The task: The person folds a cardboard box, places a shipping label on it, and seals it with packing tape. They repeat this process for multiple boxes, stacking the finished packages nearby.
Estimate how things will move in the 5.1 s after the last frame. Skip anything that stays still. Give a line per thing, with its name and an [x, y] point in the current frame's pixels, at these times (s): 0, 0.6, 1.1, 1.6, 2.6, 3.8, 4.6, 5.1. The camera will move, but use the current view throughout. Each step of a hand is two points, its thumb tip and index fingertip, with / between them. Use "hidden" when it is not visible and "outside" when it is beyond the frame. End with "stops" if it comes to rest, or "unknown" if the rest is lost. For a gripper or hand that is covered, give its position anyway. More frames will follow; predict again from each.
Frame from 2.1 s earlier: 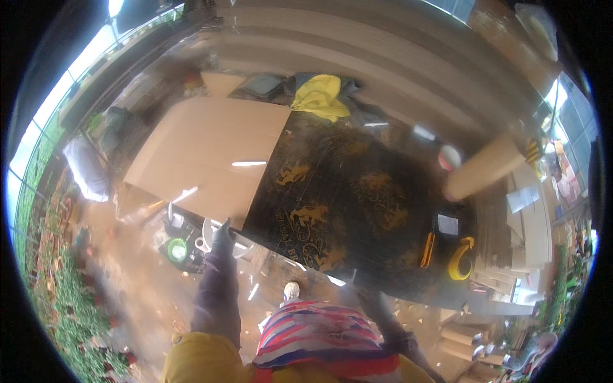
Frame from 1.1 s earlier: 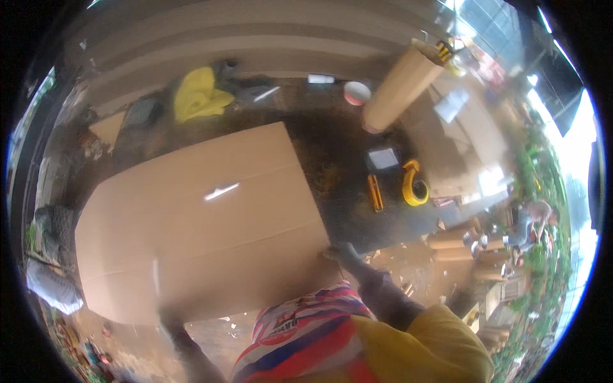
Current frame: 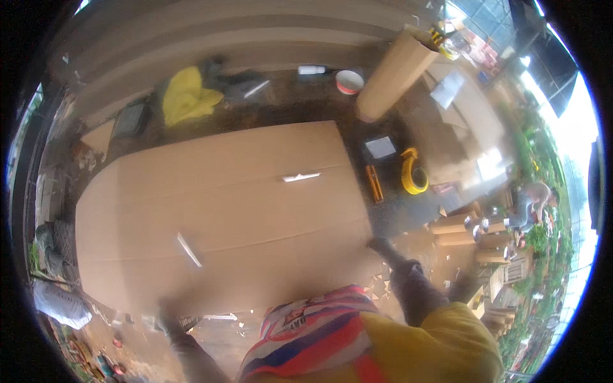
cardboard sheet folded into a box: [225, 215] [246, 205] [288, 191] stops
cardboard tube: [396, 75] [396, 75] [392, 72] [400, 88] [423, 112] [331, 139] [295, 200] [305, 193]
white shipping label: hidden hidden hidden [410, 89] [462, 131] [426, 164] stops
left hand: [158, 302]/[161, 298] [171, 298]/[172, 295] [282, 238]/[272, 222] [517, 257]/[526, 237] [435, 108]/[439, 91] [212, 113]/[197, 103] [214, 223]/[205, 221] [221, 222]/[211, 214]
right hand: [367, 244]/[367, 245] [374, 229]/[378, 230] [423, 55]/[424, 46] [418, 117]/[420, 113] [477, 154]/[473, 146] [383, 176]/[360, 175] [371, 201]/[376, 189] [373, 192]/[369, 187]

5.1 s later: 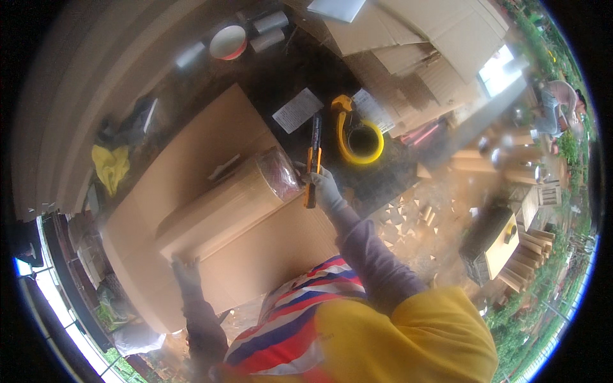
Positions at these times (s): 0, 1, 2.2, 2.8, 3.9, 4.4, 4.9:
cardboard sheet folded into a box: [201, 177] [201, 177] [189, 228] [190, 242] [223, 199] [236, 202] [206, 193]
cardboard offcut: hidden hidden hidden hidden [145, 257] [140, 271] [140, 271]
cardboard tube: [230, 204] [176, 233] [176, 233] [176, 233] [176, 233] [176, 233] [220, 240]
orange utility knife: [313, 168] [183, 240] [144, 184] [160, 233] [333, 272] [350, 199] [350, 199]
left hand: [175, 260]/[172, 250] [159, 244]/[154, 237] [160, 171]/[155, 162] [152, 165]/[149, 159] [185, 251]/[181, 245] [306, 282]/[300, 264] [271, 257]/[270, 245]
right hand: [306, 174]/[301, 167] [203, 243]/[209, 221] [158, 183]/[158, 169] [176, 226]/[177, 213] [341, 275]/[355, 259] [324, 163]/[324, 142] [286, 194]/[279, 166]

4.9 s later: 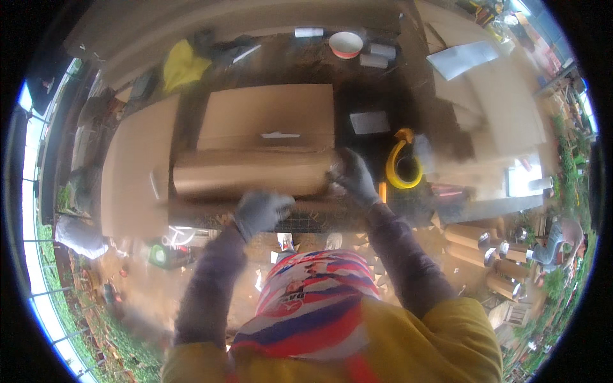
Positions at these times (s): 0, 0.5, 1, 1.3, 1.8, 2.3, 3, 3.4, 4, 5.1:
cardboard sheet folded into a box: [266, 134] [278, 131] [278, 124] [274, 124] [270, 127] [270, 126] [268, 126] [262, 131] [260, 142] [256, 167]
yellow tape dispenser: [403, 164] [403, 164] [408, 152] [365, 131] [407, 202] [371, 235] [399, 107] stops
white paper slip: [370, 123] [370, 123] [370, 123] [370, 123] [370, 123] [370, 123] [370, 123] [368, 125] [258, 133] hidden
left hand: [288, 217]/[292, 207] [278, 196]/[283, 149] [281, 204]/[278, 157] [285, 205]/[280, 159] [288, 192]/[278, 161] [292, 196]/[280, 158] [289, 202]/[281, 164] [290, 204]/[281, 166] [295, 200]/[283, 163] [289, 168]/[288, 147]
right hand: [331, 173]/[339, 149] [325, 195]/[334, 150] [399, 164]/[416, 145] [385, 114]/[378, 111] [422, 176]/[416, 167] [379, 229]/[379, 218] [307, 153]/[307, 150] [364, 129]/[360, 117] [303, 88]/[308, 77] [256, 215]/[268, 196]

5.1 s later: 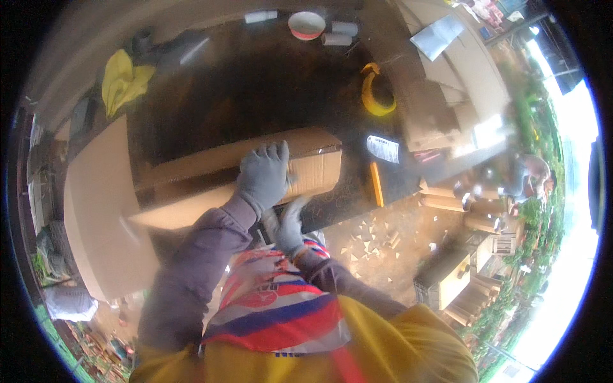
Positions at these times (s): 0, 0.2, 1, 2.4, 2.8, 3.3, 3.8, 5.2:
cardboard sheet folded into a box: [239, 177] [238, 174] [248, 178] [219, 198] [217, 195] [232, 191] [238, 192] [218, 200]
yellow tape dispenser: [377, 93] [377, 93] [369, 89] [297, 107] [363, 228] [282, 114] [341, 205] [303, 244]
left hand: [285, 173]/[280, 150] [289, 178]/[282, 148] [307, 166]/[296, 141] [284, 166]/[277, 161] [286, 167]/[278, 159] [269, 173]/[256, 169] [280, 170]/[267, 164] [238, 199]/[227, 198]
right hand: [259, 230]/[264, 206] [320, 193]/[331, 177] [367, 91]/[369, 83] [304, 93]/[303, 83] [343, 188]/[339, 174] [290, 108]/[282, 101] [356, 185]/[354, 167] [267, 207]/[263, 193]

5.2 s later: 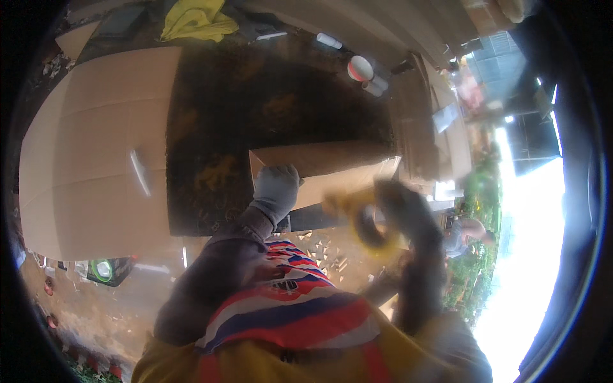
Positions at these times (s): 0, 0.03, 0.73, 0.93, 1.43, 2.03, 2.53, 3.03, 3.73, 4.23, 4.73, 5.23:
cardboard sheet folded into a box: [321, 172] [320, 172] [325, 176] [329, 172] [330, 167] [286, 171] [299, 170] [283, 169] [275, 165] stops
white shipping label: [385, 181] [385, 181] [385, 181] [385, 181] [385, 181] [385, 181] [385, 181] [369, 183] [397, 183] [391, 164] [403, 152] [401, 150]
yellow tape dispenser: [369, 222] [371, 241] [308, 227] [304, 223] [302, 224] [386, 133] [367, 125] stops
left hand: [296, 181]/[287, 177] [295, 181]/[286, 177] [298, 154]/[296, 144] [340, 158]/[341, 146] [341, 174]/[343, 151] [341, 177]/[325, 155] [348, 169]/[342, 148] [323, 197]/[340, 163] [398, 185]/[398, 170] [365, 185]/[363, 187] [383, 182]/[376, 182] [382, 177]/[375, 179]
right hand: [348, 191]/[342, 180] [348, 203]/[341, 192] [296, 202]/[303, 198] [294, 202]/[301, 197] [296, 203]/[300, 196] [379, 149]/[386, 136] [363, 164]/[361, 149] [379, 192]/[388, 192] [414, 185]/[416, 176] [391, 187]/[386, 185] [403, 179]/[404, 180] [408, 175]/[414, 169]

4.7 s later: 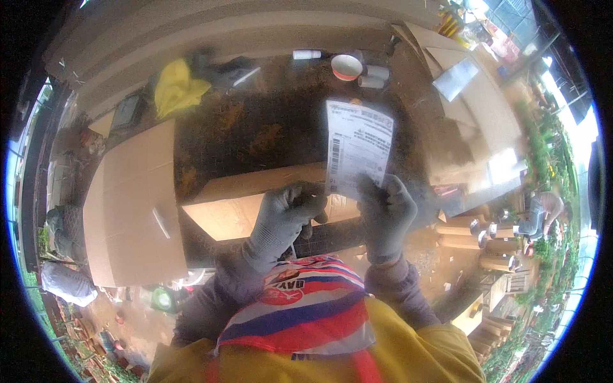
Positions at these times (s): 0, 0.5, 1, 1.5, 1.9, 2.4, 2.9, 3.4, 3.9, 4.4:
cardboard sheet folded into a box: [263, 196] [263, 196] [263, 196] [263, 196] [263, 196] [263, 196] [263, 196] [263, 196] [280, 201] [287, 199]
white shipping label: [357, 148] [358, 146] [317, 174] [308, 174] [310, 174] [295, 176] [293, 176] [273, 156] [276, 183] [299, 179]
white label backing paper: hidden hidden hidden hidden hidden hidden [266, 203] [185, 206] [122, 208] [122, 208]
left hand: [322, 198]/[323, 198] [330, 191]/[329, 194] [329, 203]/[331, 198] [337, 205]/[339, 203] [336, 205]/[337, 203] [327, 209]/[328, 204] [225, 218]/[226, 215] [150, 220]/[119, 196] [316, 207]/[313, 184] [292, 207]/[291, 180]
right hand: [363, 184]/[365, 186] [368, 178]/[374, 167] [339, 209]/[341, 193] [347, 208]/[343, 198] [348, 203]/[342, 196] [339, 207]/[333, 200] [332, 164]/[327, 159] [306, 152]/[300, 148] [343, 195]/[348, 164] [354, 186]/[355, 159]

